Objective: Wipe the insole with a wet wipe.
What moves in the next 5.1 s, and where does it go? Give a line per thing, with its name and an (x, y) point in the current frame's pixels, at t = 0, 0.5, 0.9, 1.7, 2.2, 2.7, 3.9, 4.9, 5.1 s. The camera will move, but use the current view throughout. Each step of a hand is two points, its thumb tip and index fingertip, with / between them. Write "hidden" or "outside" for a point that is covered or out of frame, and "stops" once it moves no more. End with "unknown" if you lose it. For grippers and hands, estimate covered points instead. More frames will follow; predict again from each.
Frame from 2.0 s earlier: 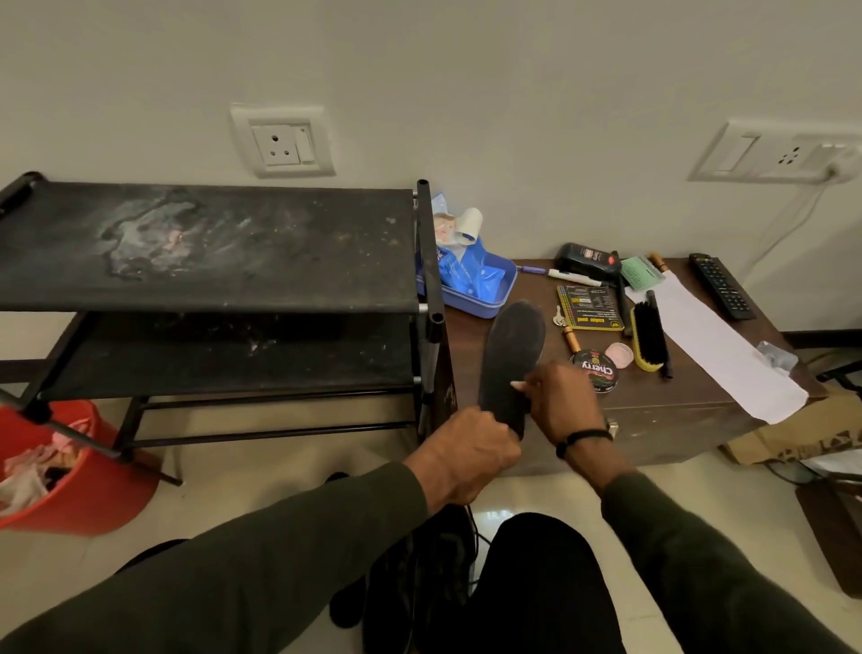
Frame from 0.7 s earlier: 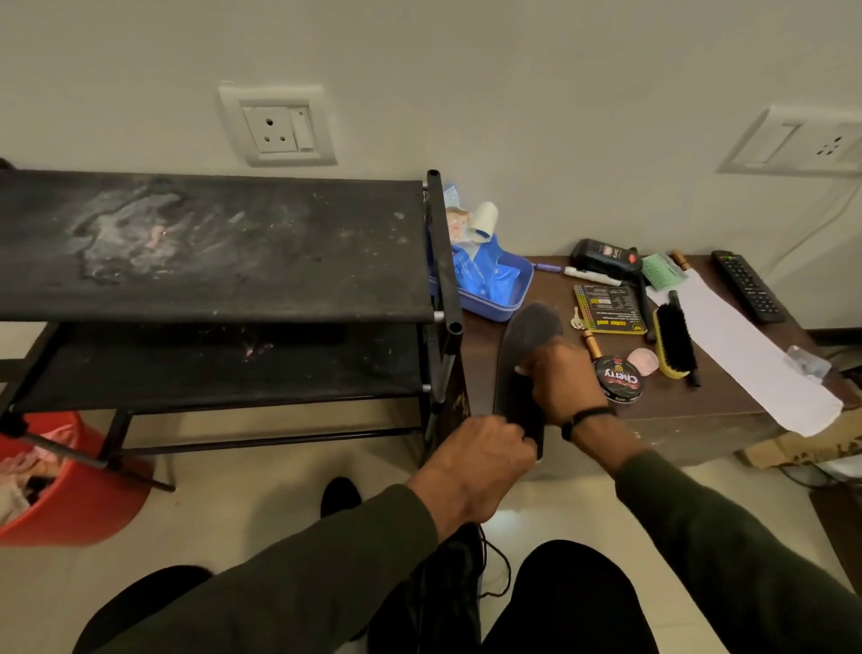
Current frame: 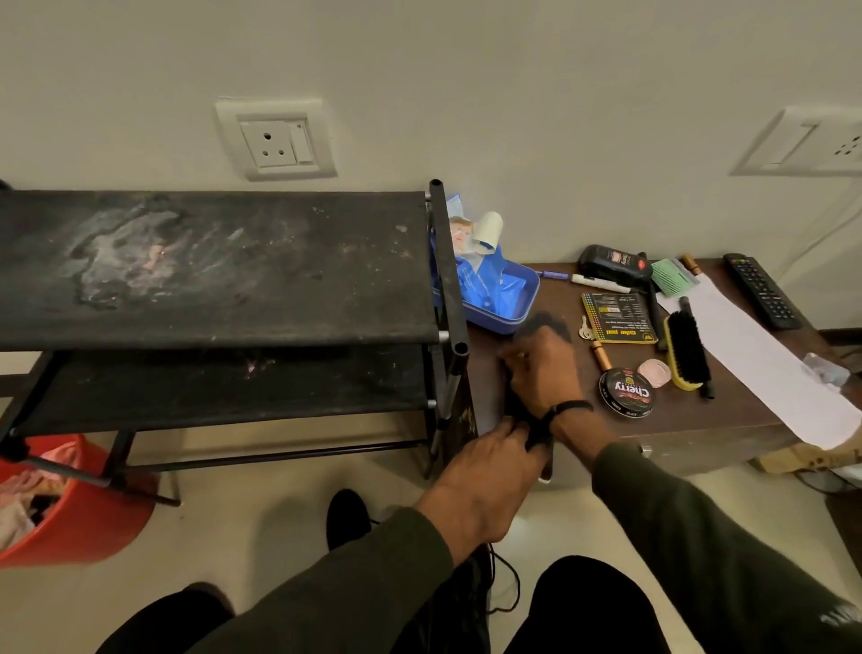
plain black insole: (528, 398) (528, 396) (532, 397) (454, 522) (140, 619) (211, 592) hidden outside outside
white wet wipe: hidden hidden hidden (440, 516) (137, 585) (92, 554) (355, 577) outside (379, 635)
left hand: (502, 482)/(543, 443) (505, 485)/(540, 444) (527, 482)/(510, 453) (415, 550)/(415, 531) outside/(86, 647) (193, 648)/(193, 638) (346, 603)/(354, 581) outside/(364, 646) (330, 650)/(346, 638)
right hand: (512, 358)/(505, 357) (542, 335)/(531, 326) (512, 453)/(508, 445) (464, 525)/(433, 500) (141, 595)/(135, 576) (84, 588)/(129, 542) (366, 599)/(381, 561) outside (411, 646)/(411, 637)

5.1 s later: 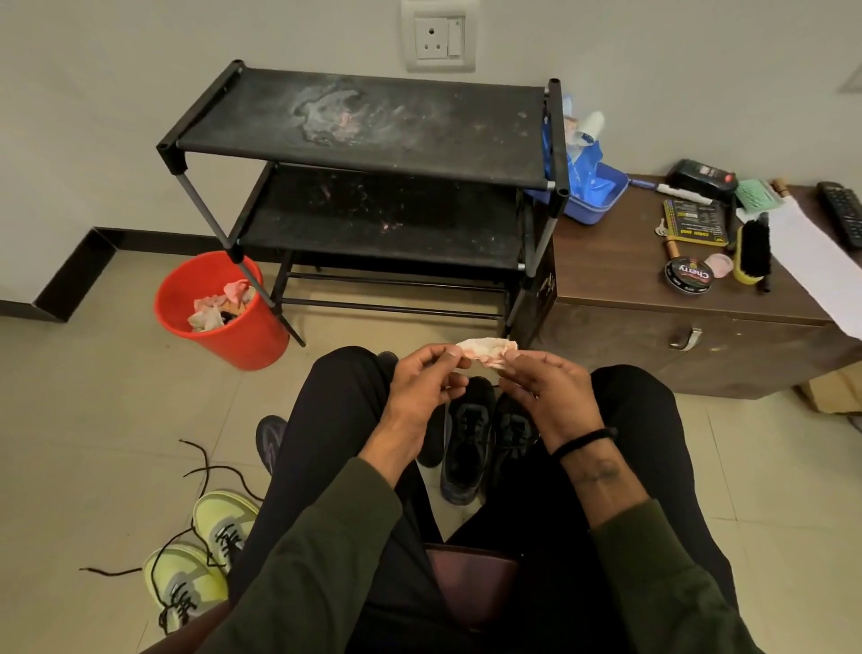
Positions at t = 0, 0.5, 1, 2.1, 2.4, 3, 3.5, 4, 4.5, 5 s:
white wet wipe: (486, 352) (483, 345) (484, 361) (483, 372) (494, 367) (455, 361) (475, 369) (482, 366) (485, 376) (490, 381)
left hand: (456, 353)/(464, 355) (451, 337)/(473, 346) (469, 364)/(475, 349) (462, 372)/(463, 353) (461, 366)/(457, 336) (475, 360)/(477, 361) (485, 377)/(499, 377) (462, 373)/(466, 359) (464, 363)/(468, 367) (493, 396)/(484, 374)
right hand: (507, 356)/(506, 357) (511, 350)/(510, 352) (497, 369)/(503, 355) (514, 367)/(514, 355) (529, 362)/(527, 344) (499, 389)/(481, 346) (483, 370)/(494, 360) (507, 368)/(507, 362) (520, 364)/(501, 366) (505, 372)/(523, 333)

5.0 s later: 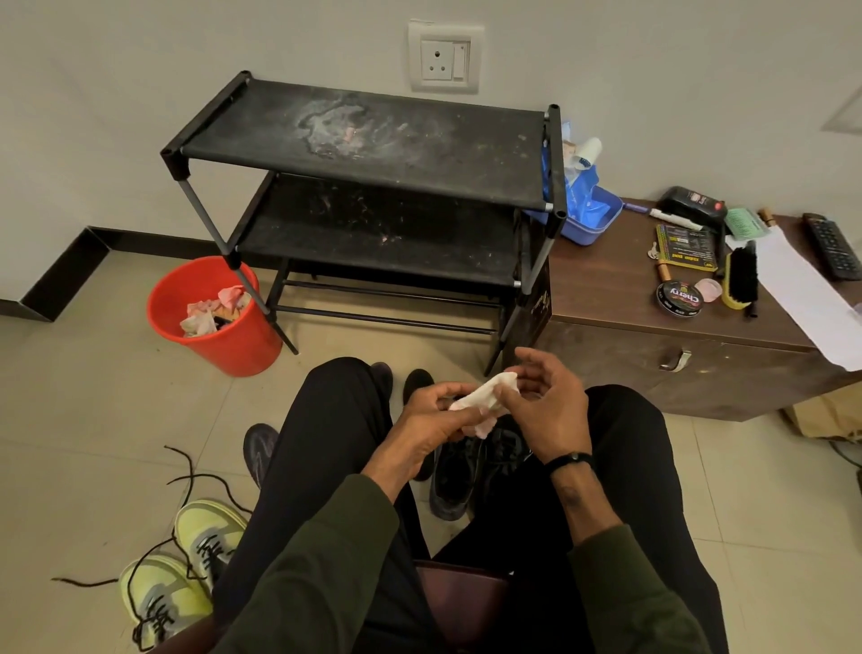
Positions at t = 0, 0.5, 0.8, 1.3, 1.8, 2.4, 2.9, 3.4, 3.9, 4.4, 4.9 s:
white wet wipe: (485, 398) (465, 396) (469, 385) (477, 387) (494, 384) (483, 385) (479, 390) (484, 386) (477, 377) (474, 380) (431, 361)
left hand: (487, 412)/(479, 390) (460, 397)/(473, 395) (467, 392)/(473, 384) (468, 403)/(465, 379) (476, 385)/(482, 374) (485, 394)/(482, 375) (487, 399)/(474, 378) (472, 377)/(467, 363) (481, 390)/(474, 367) (475, 395)/(455, 378) (335, 336)/(328, 334)
right hand: (500, 389)/(518, 351) (463, 402)/(470, 362) (486, 401)/(473, 366) (477, 392)/(479, 375) (485, 390)/(502, 368) (486, 387)/(495, 377) (486, 386)/(481, 380) (490, 384)/(487, 379) (486, 386)/(487, 379) (475, 391)/(472, 375) (432, 368)/(434, 352)

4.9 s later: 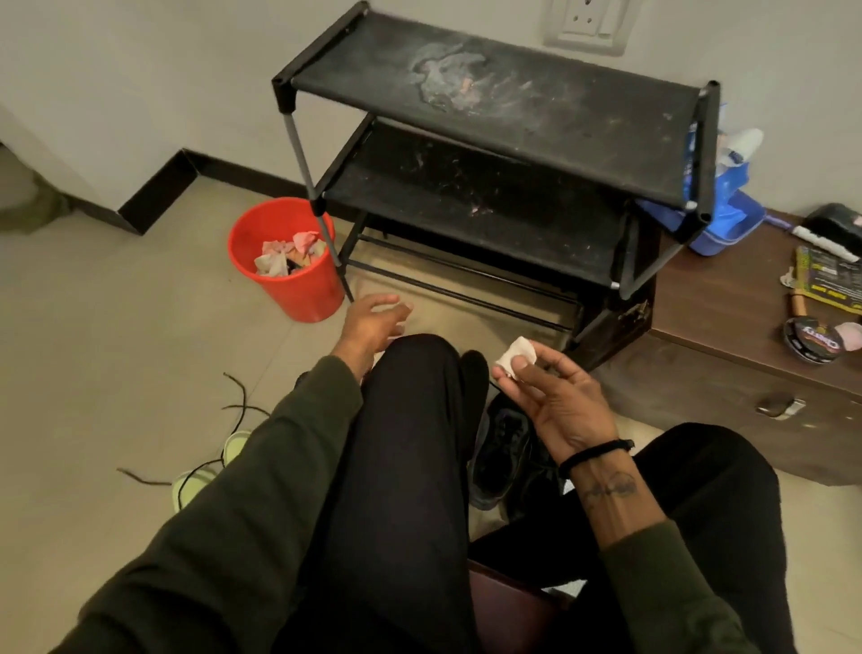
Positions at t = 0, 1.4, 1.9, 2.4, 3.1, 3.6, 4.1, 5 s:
white wet wipe: (516, 357) (362, 305) (361, 301) (362, 303) (404, 302) (660, 310) (771, 298) hidden
black insole with chalk scribbles: hidden (354, 387) (354, 387) (357, 377) (329, 277) (661, 350) (843, 310) (795, 272)
left hand: (411, 307)/(403, 303) (386, 413)/(372, 423) unknown
right hand: (517, 365)/(520, 347) (355, 303)/(359, 291) (354, 298)/(359, 289) (357, 301)/(359, 293) (399, 300)/(401, 291) (648, 315)/(658, 302) (768, 295)/(773, 287) (722, 342)/(717, 335)

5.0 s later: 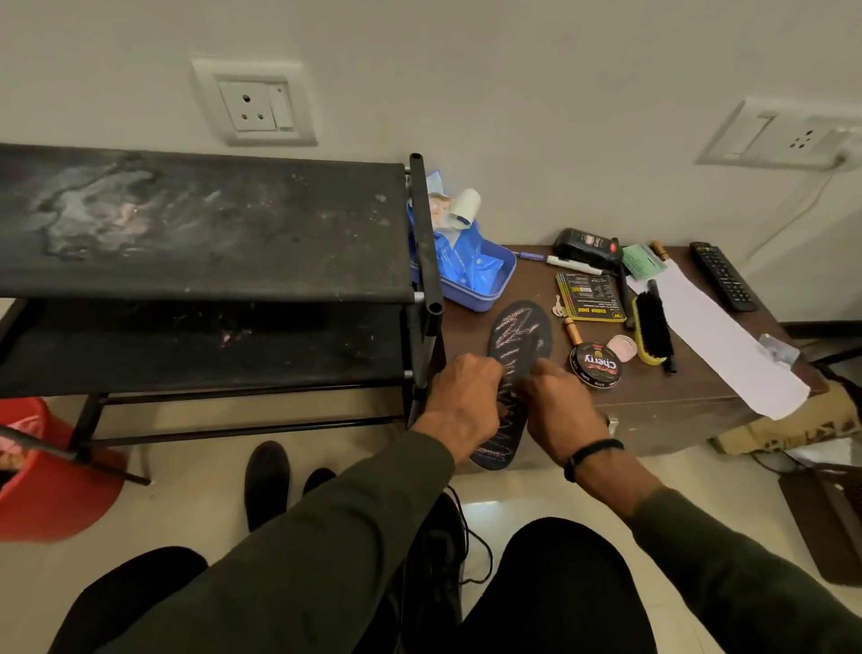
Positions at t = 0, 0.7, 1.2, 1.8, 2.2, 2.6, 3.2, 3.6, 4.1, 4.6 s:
white wet wipe: hidden hidden (508, 318) (506, 314) (504, 311) (504, 310) (519, 305) (530, 309) (536, 342) (530, 325)
black insole with chalk scribbles: (510, 383) (491, 360) (485, 354) (470, 352) (470, 347) (469, 345) (475, 344) (508, 348) (513, 361) (511, 344)
left hand: (497, 401)/(500, 379) (496, 402)/(502, 380) (490, 440)/(494, 391) (495, 414)/(494, 391) (500, 413)/(493, 389) (492, 414)/(498, 389) (491, 415)/(497, 391) (499, 406)/(496, 390) stops
right hand: (524, 401)/(518, 395) (518, 380)/(513, 378) (512, 310)/(511, 311) (506, 336)/(499, 332) (509, 313)/(508, 311) (507, 307)/(506, 310) (526, 307)/(527, 304) (535, 310)/(537, 310) (543, 340)/(544, 338) (531, 321)/(535, 327)

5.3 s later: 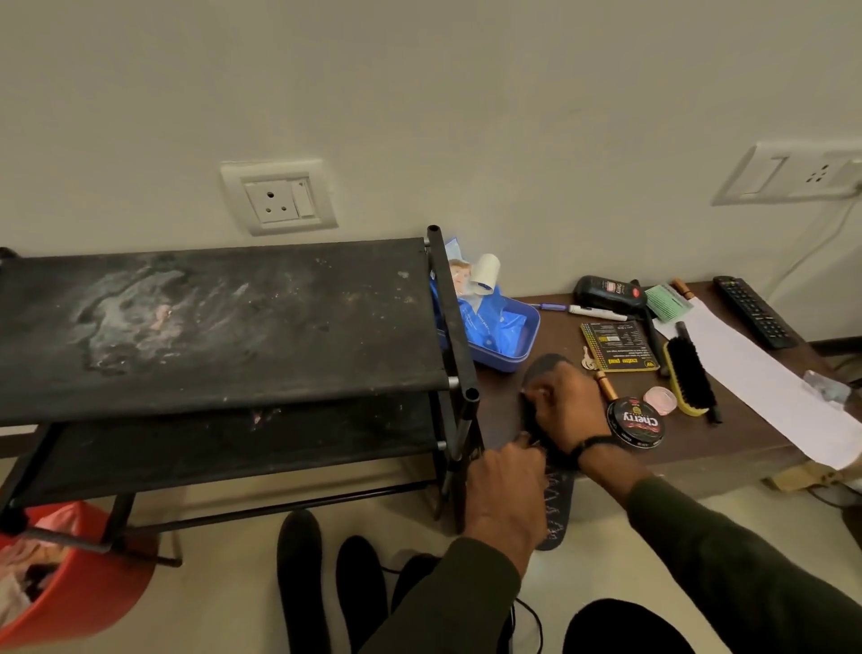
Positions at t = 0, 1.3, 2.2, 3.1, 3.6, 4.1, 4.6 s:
white wet wipe: hidden (562, 417) (533, 377) (518, 402) (547, 440) (550, 441) (542, 402)
black insole with chalk scribbles: (548, 452) (554, 381) stops
left hand: (540, 486)/(540, 454) (550, 476)/(550, 447) (561, 472)/(546, 460) (528, 487)/(537, 453) (537, 487)/(539, 444) (532, 485)/(540, 433) (547, 485)/(542, 430)
right hand: (538, 391)/(529, 397) (565, 414)/(564, 418) (540, 376)/(538, 383) (530, 396)/(533, 404) (559, 442)/(560, 458) (559, 444)/(560, 453) (549, 401)/(550, 407)

